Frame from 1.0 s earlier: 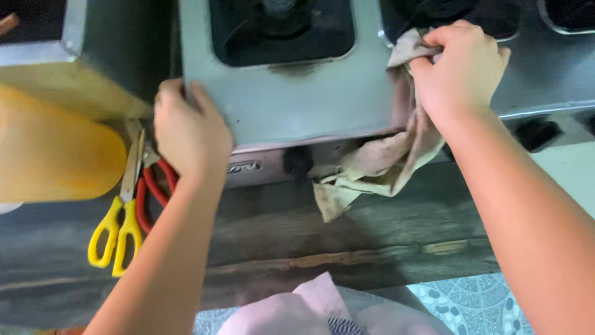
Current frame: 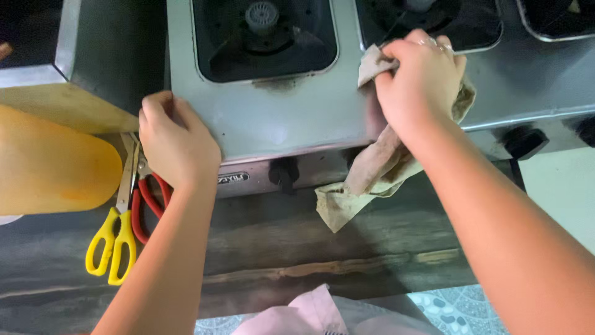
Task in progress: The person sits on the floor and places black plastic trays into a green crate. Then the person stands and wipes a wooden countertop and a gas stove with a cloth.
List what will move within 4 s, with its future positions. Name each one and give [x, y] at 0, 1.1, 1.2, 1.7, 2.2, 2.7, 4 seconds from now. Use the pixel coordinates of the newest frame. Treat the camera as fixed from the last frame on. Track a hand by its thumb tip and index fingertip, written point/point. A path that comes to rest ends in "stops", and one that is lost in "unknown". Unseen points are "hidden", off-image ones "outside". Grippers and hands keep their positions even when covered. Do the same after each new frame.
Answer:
beige cleaning cloth: [386, 156] [395, 155] [387, 159] [408, 149] [395, 159] [400, 159] [453, 154]
left hand: [181, 100]/[171, 98] [319, 105]/[293, 73] [318, 105]/[294, 76] [323, 106]/[296, 73] [328, 106]/[301, 72] [332, 105]/[304, 71] [325, 112]/[299, 79]
right hand: [396, 72]/[395, 65] [404, 73]/[408, 64] [383, 76]/[387, 70] [420, 68]/[427, 63] [386, 66]/[390, 67] [388, 65]/[395, 64] [505, 74]/[515, 64]

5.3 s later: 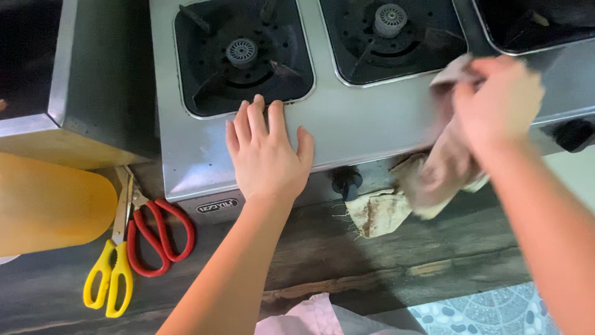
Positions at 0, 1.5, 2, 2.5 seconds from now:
beige cleaning cloth: [444, 163] [396, 132] [384, 125] [401, 162]
left hand: [301, 131]/[275, 102] [313, 134]/[285, 104] [316, 132]/[288, 101] [311, 131]/[285, 101]
right hand: [465, 85]/[474, 74] [343, 23]/[343, 21] [343, 28]/[340, 20] [402, 123]/[403, 110]

